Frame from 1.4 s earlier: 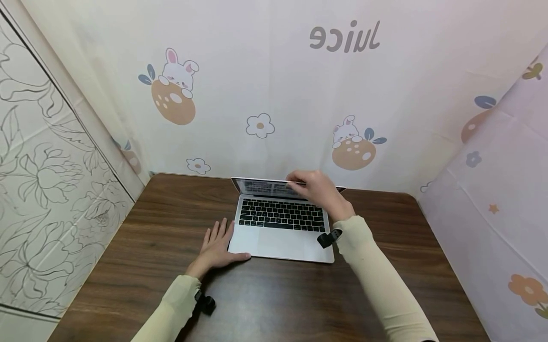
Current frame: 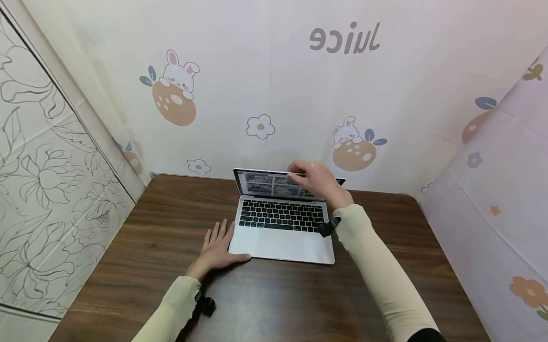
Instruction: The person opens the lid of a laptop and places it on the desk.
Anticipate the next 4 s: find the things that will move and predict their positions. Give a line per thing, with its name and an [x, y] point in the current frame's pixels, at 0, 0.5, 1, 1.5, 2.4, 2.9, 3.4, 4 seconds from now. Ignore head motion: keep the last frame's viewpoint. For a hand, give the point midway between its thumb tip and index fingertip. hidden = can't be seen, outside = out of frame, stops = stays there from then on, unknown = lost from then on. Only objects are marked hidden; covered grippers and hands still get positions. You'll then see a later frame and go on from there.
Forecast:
right hand: [296, 175] [296, 170] [296, 166] [295, 162] [295, 156] [294, 152] [295, 149] [295, 148]

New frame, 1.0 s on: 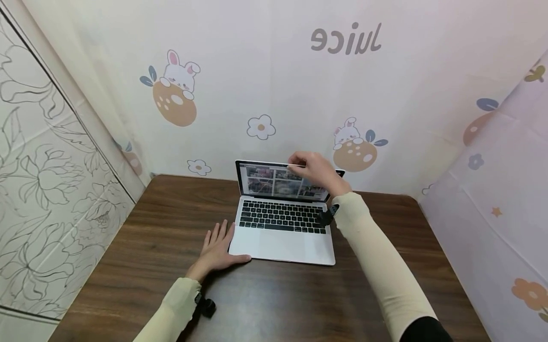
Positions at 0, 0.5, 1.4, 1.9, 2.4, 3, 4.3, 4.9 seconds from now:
right hand: [297, 167] [296, 162] [296, 156] [295, 153] [296, 150] stops

